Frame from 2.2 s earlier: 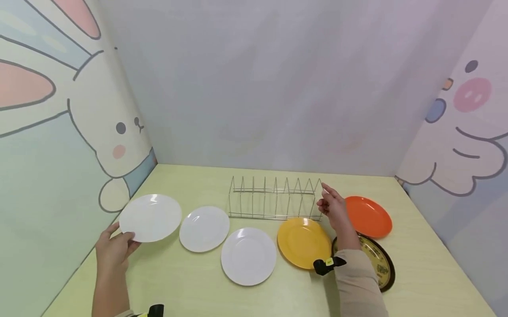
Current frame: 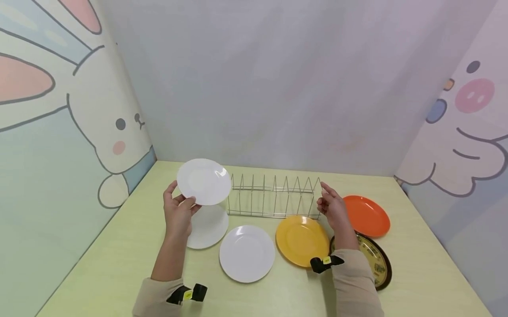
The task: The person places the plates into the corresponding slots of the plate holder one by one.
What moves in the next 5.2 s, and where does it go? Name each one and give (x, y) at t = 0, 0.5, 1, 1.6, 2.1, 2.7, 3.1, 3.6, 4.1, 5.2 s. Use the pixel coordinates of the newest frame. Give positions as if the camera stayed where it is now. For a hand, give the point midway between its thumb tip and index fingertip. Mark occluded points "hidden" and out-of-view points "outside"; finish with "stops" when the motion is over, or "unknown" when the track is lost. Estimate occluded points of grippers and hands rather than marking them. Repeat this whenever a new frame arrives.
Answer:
small white plate: (204, 181) (212, 178) (218, 174) (230, 177) (235, 185) (234, 188) stops
left hand: (182, 192) (194, 187) (206, 183) (221, 185) (228, 190) (230, 193) (225, 199) (214, 203) (207, 205) (182, 215)

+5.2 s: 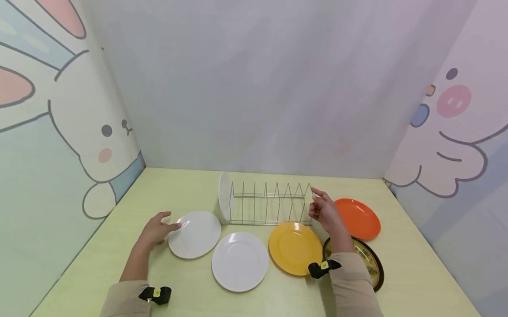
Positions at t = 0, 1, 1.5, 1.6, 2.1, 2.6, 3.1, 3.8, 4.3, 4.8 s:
small white plate: (194, 234) (193, 232) (189, 224) (190, 223) (187, 215) (181, 212) (182, 203) (196, 196) (209, 192) (222, 194)
left hand: (172, 223) (170, 225) (163, 219) (164, 220) (160, 218) (156, 223) (161, 222) (180, 217) (195, 211) (209, 209)

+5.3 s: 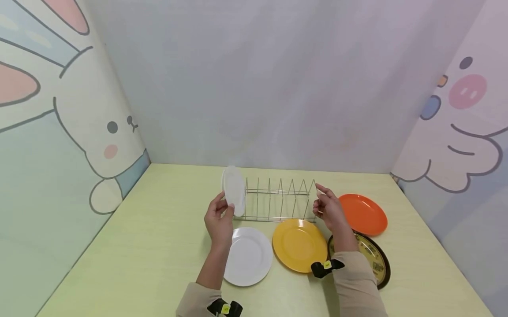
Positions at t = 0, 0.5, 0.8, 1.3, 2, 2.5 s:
left hand: (227, 201) (232, 199) (234, 200) (231, 205) (229, 223) (230, 232)

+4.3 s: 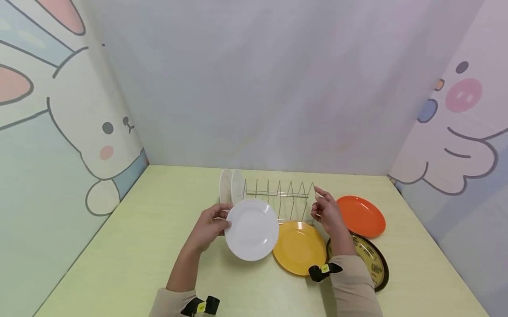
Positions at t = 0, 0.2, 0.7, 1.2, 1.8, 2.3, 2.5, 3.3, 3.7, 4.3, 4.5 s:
white rimmed plate: hidden (251, 216) (250, 196) (239, 184) (242, 179) (247, 185) (249, 187) (258, 193) stops

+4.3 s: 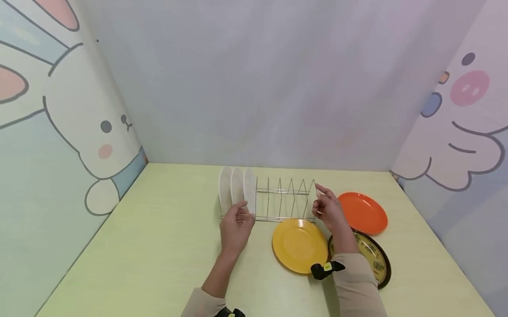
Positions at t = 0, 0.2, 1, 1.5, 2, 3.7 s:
left hand: (249, 211) (258, 213) (279, 232) (279, 240) (273, 236) unknown

